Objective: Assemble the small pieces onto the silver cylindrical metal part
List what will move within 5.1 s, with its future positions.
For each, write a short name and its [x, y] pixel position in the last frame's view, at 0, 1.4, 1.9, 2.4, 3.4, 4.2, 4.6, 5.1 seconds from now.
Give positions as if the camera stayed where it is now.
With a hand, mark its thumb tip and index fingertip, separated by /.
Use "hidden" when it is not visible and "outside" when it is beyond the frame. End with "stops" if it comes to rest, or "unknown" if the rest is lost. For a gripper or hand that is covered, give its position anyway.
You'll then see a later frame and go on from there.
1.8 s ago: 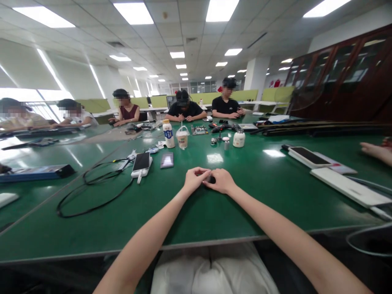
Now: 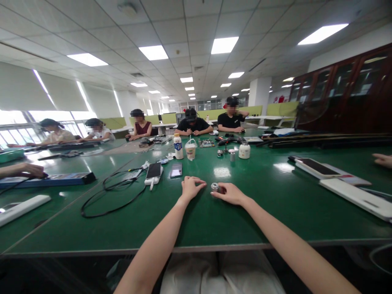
left hand: [206, 183]/[205, 182] [212, 177]/[209, 176] [217, 182]/[214, 175] [207, 178]/[204, 173] [195, 165]/[195, 172] [206, 184]/[203, 178] [214, 181]/[211, 173] [218, 182]/[213, 175]

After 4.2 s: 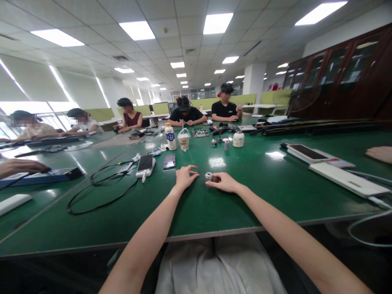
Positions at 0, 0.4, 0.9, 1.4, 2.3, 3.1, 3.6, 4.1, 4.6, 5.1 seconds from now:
left hand: [200, 174]/[197, 168] [208, 170]/[204, 162] [211, 170]/[207, 164] [208, 165]/[207, 164] [199, 169]/[196, 164] [212, 172]/[209, 167] stops

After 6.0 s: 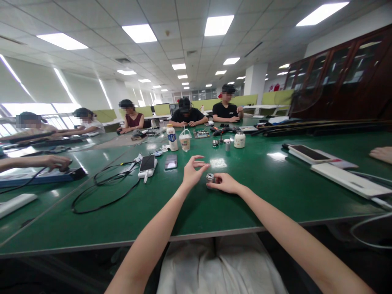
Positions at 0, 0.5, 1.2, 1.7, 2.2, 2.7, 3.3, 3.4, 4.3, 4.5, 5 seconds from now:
silver cylindrical metal part: [209, 180] [210, 181] [210, 180] [209, 181] [210, 179] [211, 178] [196, 163] [194, 159] [193, 155] stops
silver cylindrical metal part: [227, 147] [227, 147] [227, 147] [227, 147] [227, 147] [227, 147] [228, 146] [228, 146] [211, 174] stops
left hand: [208, 166]/[203, 158] [204, 167]/[200, 161] [214, 175]/[211, 167] [181, 152]/[184, 160] [215, 174]/[216, 170] [214, 179]/[216, 175] [200, 166]/[200, 159] [197, 162]/[197, 155] [212, 172]/[214, 171] [204, 169]/[206, 168] [202, 169]/[204, 169]
right hand: [207, 185]/[213, 185] [207, 185]/[213, 186] [207, 185]/[213, 185] [207, 186]/[214, 186] [209, 188]/[214, 186] [219, 183]/[212, 177] [222, 149]/[229, 145] [223, 147]/[228, 145] [210, 184]/[214, 179] stops

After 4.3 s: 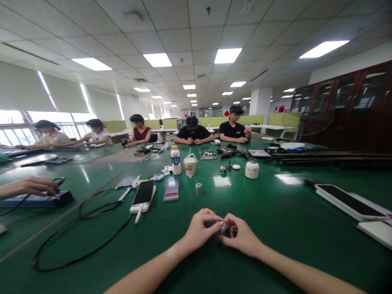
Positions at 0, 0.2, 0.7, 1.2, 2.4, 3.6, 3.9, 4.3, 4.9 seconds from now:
left hand: [223, 222]/[225, 220] [212, 215]/[215, 212] [209, 214]/[211, 213] [221, 220]/[224, 220] [219, 221]/[216, 207] [221, 222]/[218, 212] [220, 222]/[220, 213] [222, 241]/[215, 209] [222, 240]/[220, 221]
right hand: [219, 237]/[224, 230] [219, 238]/[224, 230] [219, 239]/[223, 231] [219, 238]/[224, 230] [219, 239]/[224, 231] [220, 238]/[224, 231] [220, 238]/[224, 231] [229, 230]/[220, 215] [218, 223]/[220, 224]

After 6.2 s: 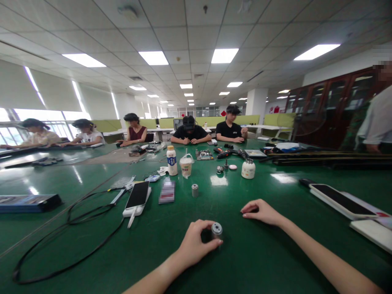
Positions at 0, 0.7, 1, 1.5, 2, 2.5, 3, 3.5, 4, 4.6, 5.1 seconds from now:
right hand: [244, 216]/[242, 212] [217, 228]/[226, 232] [217, 227]/[223, 236] [216, 227]/[216, 226] [214, 225]/[219, 227] [228, 207]/[237, 211] [227, 212]/[236, 219] [216, 228]/[226, 241] [217, 227]/[226, 240] [217, 225]/[223, 231] [224, 212]/[236, 219]

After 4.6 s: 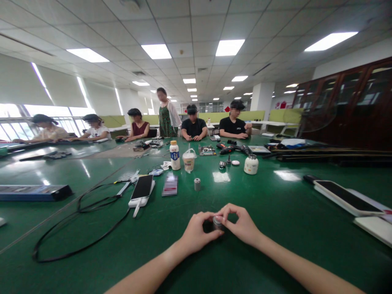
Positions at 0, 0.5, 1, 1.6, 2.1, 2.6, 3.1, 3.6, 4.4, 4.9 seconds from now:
left hand: [222, 234]/[220, 218] [224, 237]/[220, 220] [222, 237]/[219, 220] [222, 236]/[220, 223] [222, 237]/[220, 220] [222, 237]/[219, 219] [223, 237]/[219, 220] [223, 237]/[219, 220] outside unknown
right hand: [218, 217]/[224, 223] [226, 205]/[237, 211] [233, 208]/[238, 211] [218, 221]/[227, 232] [218, 218]/[227, 229] [219, 219]/[225, 223] [231, 205]/[237, 211] [223, 212]/[230, 219] [221, 219]/[221, 221] [220, 220]/[215, 216]

